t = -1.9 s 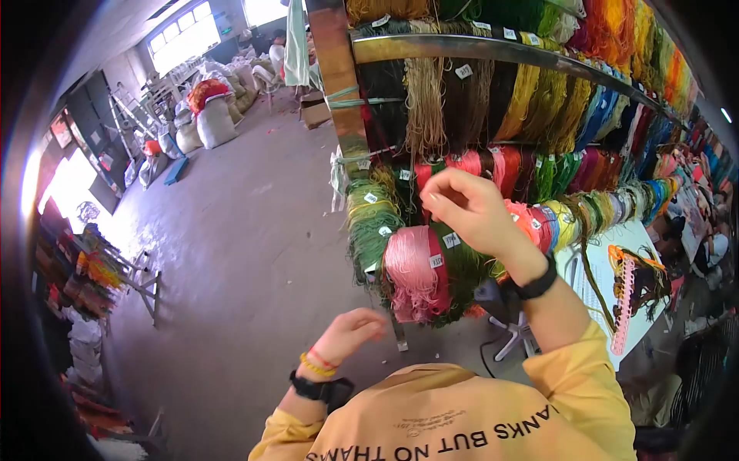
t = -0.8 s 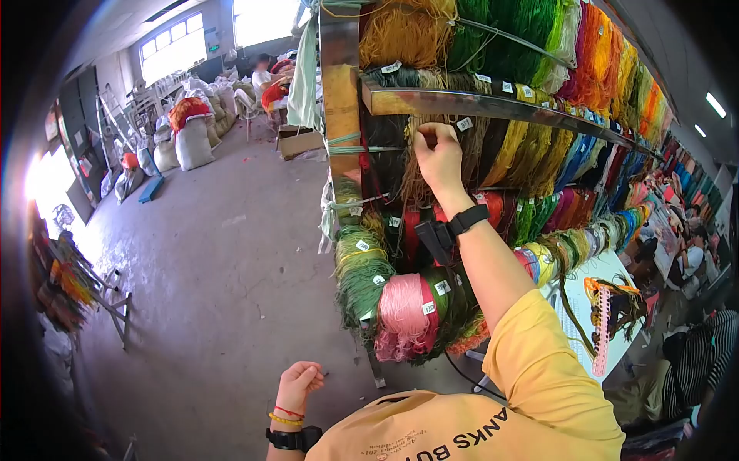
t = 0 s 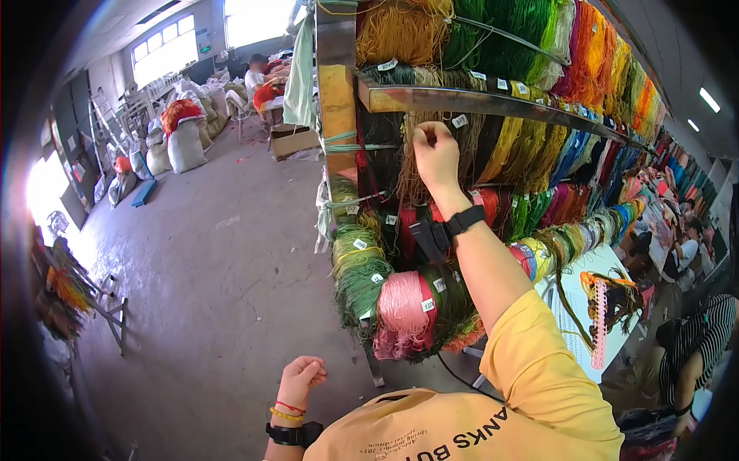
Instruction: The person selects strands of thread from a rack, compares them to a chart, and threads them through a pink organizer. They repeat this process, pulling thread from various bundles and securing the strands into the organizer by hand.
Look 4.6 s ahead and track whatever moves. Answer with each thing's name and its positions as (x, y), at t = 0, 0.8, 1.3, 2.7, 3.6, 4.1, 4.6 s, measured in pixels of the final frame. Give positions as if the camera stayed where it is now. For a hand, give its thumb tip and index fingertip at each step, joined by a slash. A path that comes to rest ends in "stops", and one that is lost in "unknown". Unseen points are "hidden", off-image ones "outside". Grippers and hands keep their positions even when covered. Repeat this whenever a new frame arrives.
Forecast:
beige thread strands: hidden hidden (409, 133) (419, 159) (547, 405) (584, 389) (569, 350)
right hand: (417, 131)/(419, 131) (411, 132)/(415, 131) (409, 129)/(413, 129) (423, 156)/(420, 159) (561, 404)/(560, 404) (593, 390)/(590, 389) (571, 393)/(565, 394)

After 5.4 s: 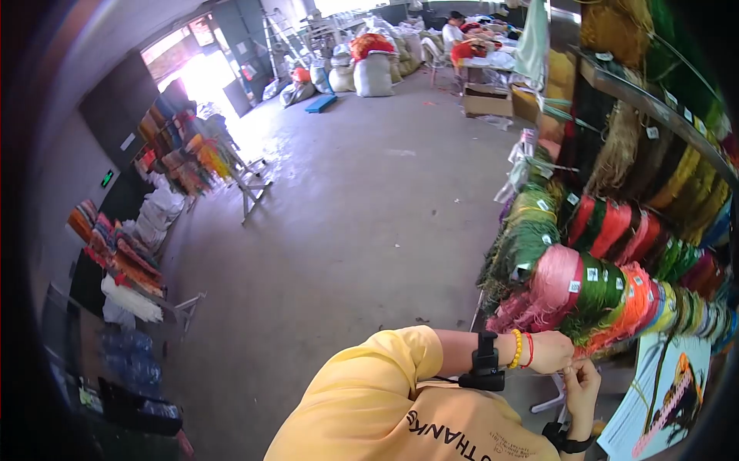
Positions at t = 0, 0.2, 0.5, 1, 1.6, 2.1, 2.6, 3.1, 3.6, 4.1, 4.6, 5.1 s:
pink thread organizer: (666, 406) (666, 406) (666, 406) (666, 406) (666, 406) (667, 421) (666, 421) (668, 424) (662, 418) (672, 426) (666, 417) (668, 410)
beige thread strands: hidden hidden hidden (611, 445) (628, 448) (630, 450) (628, 448) (636, 450) (632, 447) (625, 394) (620, 408) (620, 408)
left hand: (563, 368)/(555, 364) (561, 358)/(555, 360) (585, 363)/(584, 362) (624, 444)/(619, 444) (640, 449)/(634, 450) (642, 451)/(641, 448) (639, 448)/(636, 450) (653, 448)/(650, 453) (645, 450)/(640, 454) (637, 335)/(629, 346) (612, 426)/(609, 417) (618, 427)/(613, 425)
right hand: (566, 370)/(569, 369) (557, 361)/(566, 343) (576, 368)/(591, 350) (621, 450)/(622, 448) (641, 455)/(639, 455) (642, 455)/(642, 454) (642, 455)/(642, 454) (643, 459)/(643, 458) (648, 443)/(646, 444) (662, 447)/(659, 445) (658, 439)/(665, 427) (673, 413)/(680, 396)

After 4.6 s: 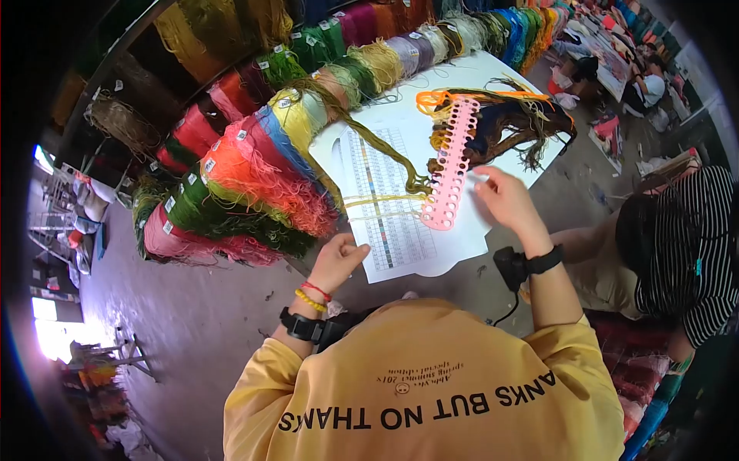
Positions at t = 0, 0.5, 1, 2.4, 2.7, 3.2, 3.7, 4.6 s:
pink thread organizer: (451, 163) (445, 155) (580, 10) (459, 150) (529, 113) (454, 154) (440, 175) (414, 185)
printed color chart: (389, 202) (395, 198) (395, 198) (384, 196) (383, 196) (382, 198) (378, 201) (370, 157)
left hand: (362, 247)/(357, 240) (370, 240)/(371, 241) (364, 241)/(365, 243) (361, 225)/(366, 223) (362, 226)/(367, 222) (362, 227)/(366, 224) (357, 231)/(361, 226) (265, 255)/(271, 253)
right hand: (478, 187)/(472, 169) (464, 148)/(442, 128) (590, 35)/(592, 26) (468, 150)/(473, 133) (539, 108)/(538, 97) (466, 151)/(470, 139) (446, 171)/(452, 158) (425, 178)/(431, 161)

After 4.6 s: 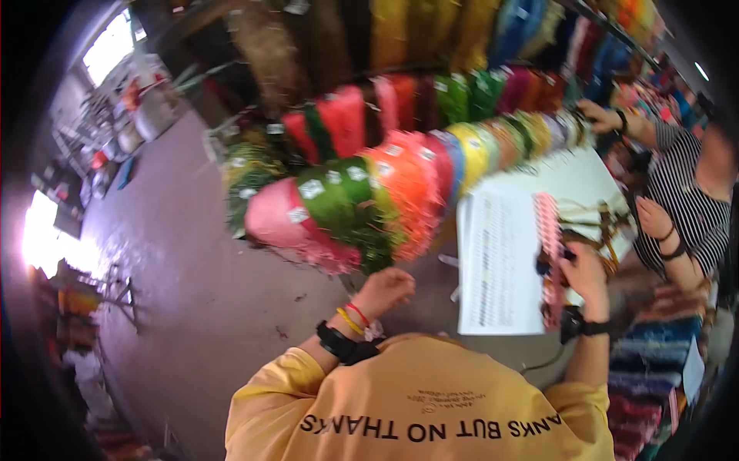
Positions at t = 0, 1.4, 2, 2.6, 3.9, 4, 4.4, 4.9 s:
pink thread organizer: (550, 259) (523, 248) stops
dark gray-green thread strands: hidden (174, 87) (148, 187) hidden (185, 274) (184, 274) (198, 300) (208, 324)
left hand: (410, 284)/(411, 283) (168, 117)/(175, 108) (143, 212)/(146, 211) (239, 390)/(243, 386) (168, 271)/(177, 261) (168, 271)/(177, 261) (164, 286)/(166, 284) (184, 312)/(187, 309)
right hand: (564, 258)/(570, 245) (180, 102)/(185, 103) (181, 175)/(186, 169) (201, 178)/(205, 181) (189, 270)/(193, 276) (190, 270)/(194, 277) (167, 175)/(170, 172) (218, 51)/(231, 41)

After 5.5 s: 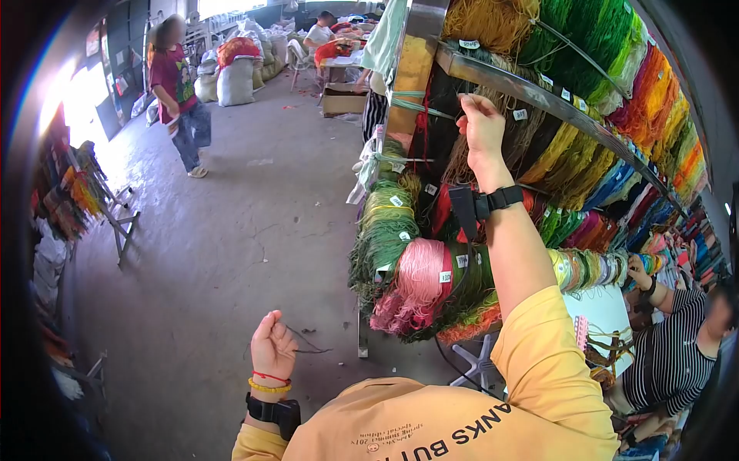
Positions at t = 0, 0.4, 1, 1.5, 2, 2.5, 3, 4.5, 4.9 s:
dark gray-green thread strands: (300, 340) (301, 340) (315, 326) (387, 285) (359, 391) (459, 417) (483, 370) (634, 424) (614, 370)
left hand: (270, 314)/(277, 314) (273, 313)/(281, 314) (303, 271)/(313, 275) (375, 261)/(388, 267) (340, 416)/(344, 422) (456, 427)/(459, 423) (439, 390)/(440, 387) (548, 384)/(548, 381) (583, 328)/(578, 321)
right hand: (464, 97)/(459, 97) (479, 104)/(473, 103) (431, 167)/(430, 172) (371, 315)/(374, 313) (405, 403)/(396, 391) (469, 430)/(461, 419) (544, 382)/(542, 380) (669, 427)/(668, 422) (633, 355)/(630, 351)

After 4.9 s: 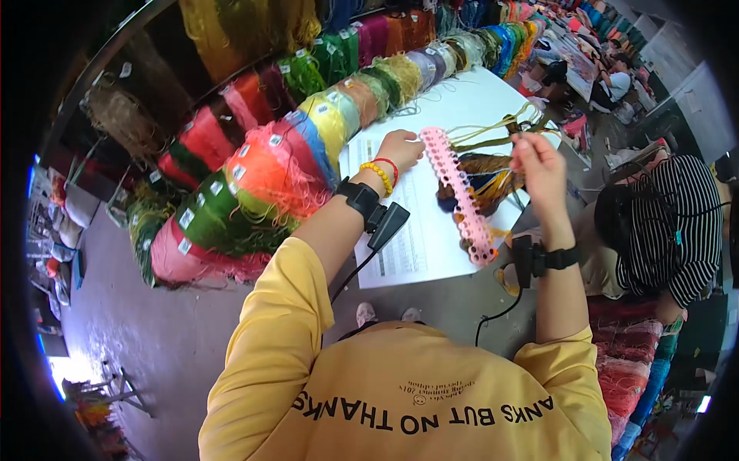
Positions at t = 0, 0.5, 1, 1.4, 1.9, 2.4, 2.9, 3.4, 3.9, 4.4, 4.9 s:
pink thread organizer: (458, 195) (460, 199) (464, 200) (468, 206) (465, 210) (464, 205) (466, 205) (476, 192) (473, 191) (456, 178) (445, 157)
dark gray-green thread strands: (513, 173) (430, 133) (433, 138) (436, 144) (419, 147) (427, 141) (444, 155) (349, 117) (345, 169) stops
left hand: (421, 145)/(416, 140) (433, 136)/(431, 135) (433, 140)/(435, 138) (432, 142)/(435, 144) (412, 148)/(409, 150) (424, 133)/(437, 138) (423, 128)/(431, 134) (236, 88)/(237, 102) (325, 220)/(316, 198) (375, 244)/(368, 238) (362, 200)/(355, 180)
right hand: (520, 142)/(512, 138) (437, 129)/(437, 130) (439, 138)/(444, 134) (439, 138)/(442, 138) (439, 152)/(441, 148) (445, 145)/(449, 147) (443, 136)/(441, 140) (456, 121)/(455, 128) (455, 125)/(455, 121) (464, 189)/(470, 164) (441, 170)/(448, 150)

